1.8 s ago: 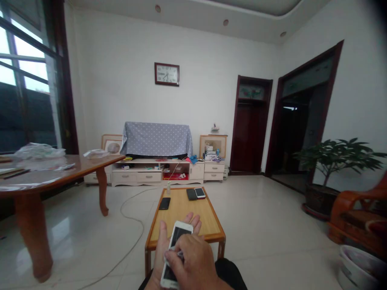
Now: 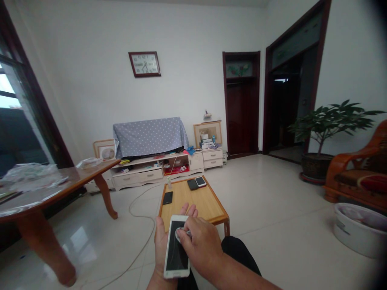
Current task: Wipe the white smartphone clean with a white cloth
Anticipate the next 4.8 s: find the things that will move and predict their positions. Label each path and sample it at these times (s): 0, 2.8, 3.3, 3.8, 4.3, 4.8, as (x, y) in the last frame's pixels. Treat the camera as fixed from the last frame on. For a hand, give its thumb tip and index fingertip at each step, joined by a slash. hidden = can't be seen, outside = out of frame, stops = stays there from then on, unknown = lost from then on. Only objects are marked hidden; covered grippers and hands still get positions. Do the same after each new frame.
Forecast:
white smartphone: (178, 246) hidden (172, 256) (169, 251) (168, 254) (164, 246)
small white cloth: (180, 234) (171, 225) (173, 224) (166, 240) (168, 231) (173, 250)
right hand: (184, 230)/(187, 232) (172, 223)/(177, 226) (175, 218)/(180, 221) (167, 238)/(172, 239) (169, 229)/(174, 231) (173, 248)/(181, 251)

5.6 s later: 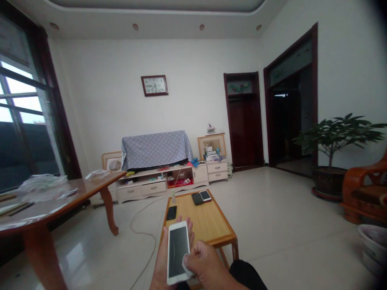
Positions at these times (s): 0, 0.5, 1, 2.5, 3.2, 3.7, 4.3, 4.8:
small white cloth: (187, 263) (190, 266) (187, 267) (181, 283) (186, 252) (183, 257) (178, 275) (180, 267)
left hand: (172, 228)/(183, 219) (174, 230)/(188, 233) (175, 229)/(183, 227) (175, 232)/(181, 231) (185, 231)/(190, 232) (181, 229)/(188, 232) (175, 228)/(182, 230) (177, 231)/(183, 234)
right hand: (185, 260)/(194, 261) (189, 260)/(196, 262) (187, 259)/(191, 265) (175, 278)/(186, 281) (184, 249)/(192, 256) (180, 253)/(189, 258) (174, 269)/(184, 270) (177, 261)/(186, 263)

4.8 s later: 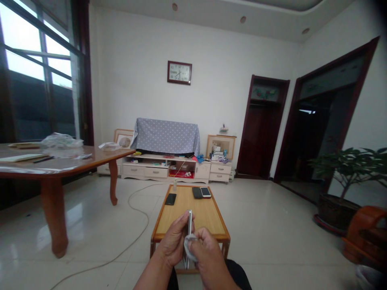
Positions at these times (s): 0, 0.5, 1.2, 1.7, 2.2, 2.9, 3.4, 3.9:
white smartphone: (189, 238) (192, 244) (191, 236) (190, 236) (191, 235) (191, 221) (198, 203) (200, 204)
small white cloth: (190, 246) (197, 234) (191, 257) (192, 259) (193, 261) (200, 242) (213, 225) (219, 226)
left hand: (189, 214)/(193, 218) (195, 218)/(196, 223) (192, 215)/(193, 221) (192, 214)/(194, 220) (192, 213)/(193, 219) (191, 204)/(196, 209) (194, 192)/(199, 197) (196, 189)/(202, 196)
right hand: (188, 240)/(195, 245) (196, 229)/(202, 235) (190, 245)/(198, 250) (191, 248)/(199, 253) (192, 251)/(200, 255) (201, 239)/(206, 242) (213, 219)/(217, 224) (219, 219)/(223, 223)

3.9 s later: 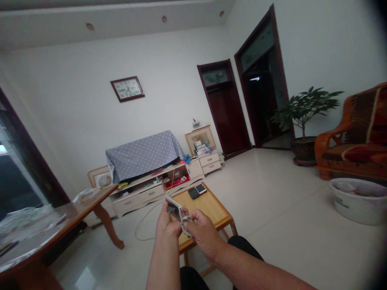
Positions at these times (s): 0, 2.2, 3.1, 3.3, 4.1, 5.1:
white smartphone: (175, 212) (172, 222) (172, 222) (175, 227) (184, 241) (188, 228)
small white cloth: (186, 226) (177, 234) (177, 233) (179, 243) (180, 220) (190, 221)
left hand: (169, 201)/(173, 205) (167, 213)/(171, 215) (170, 213)/(174, 218) (171, 213)/(175, 219) (180, 217)/(184, 220) (195, 228)/(192, 228)
right hand: (184, 220)/(190, 221) (174, 232)/(182, 232) (174, 231)/(183, 232) (174, 239)/(185, 241) (177, 220)/(184, 220) (189, 222)/(194, 217)

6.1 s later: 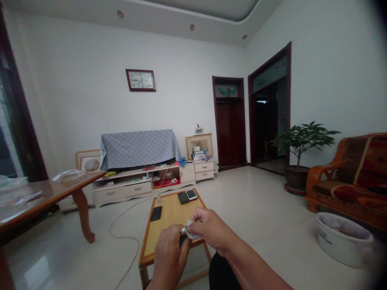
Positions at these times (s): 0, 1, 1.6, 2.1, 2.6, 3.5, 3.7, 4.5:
white smartphone: (184, 236) (184, 237) (183, 242) (188, 246) (184, 242) (172, 244) (170, 245) (169, 250)
small white cloth: (190, 230) (192, 230) (192, 225) (197, 224) (196, 222) (173, 280) (174, 263) (175, 276)
left hand: (188, 237)/(185, 236) (188, 236)/(184, 234) (185, 224)/(183, 225) (179, 218)/(187, 221) (187, 224)/(192, 225) unknown
right hand: (189, 230)/(192, 226) (191, 228)/(194, 227) (190, 225)/(193, 224) (193, 221)/(194, 222) (192, 217)/(193, 221) (167, 277)/(179, 271) (169, 257)/(179, 257) (170, 266)/(180, 267)

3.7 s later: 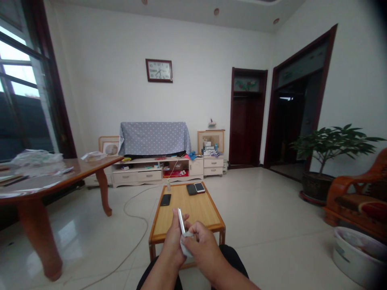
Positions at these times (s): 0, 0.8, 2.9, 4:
white smartphone: (182, 228) (181, 232) (176, 252) (178, 242)
small white cloth: (187, 244) (187, 255) (180, 243) (174, 256)
left hand: (177, 210)/(187, 217) (174, 209)/(183, 219) (181, 222)/(192, 217) (167, 216)/(184, 207)
right hand: (182, 238)/(191, 240) (183, 246)/(192, 249) (185, 247)/(179, 247) (175, 274)/(169, 267)

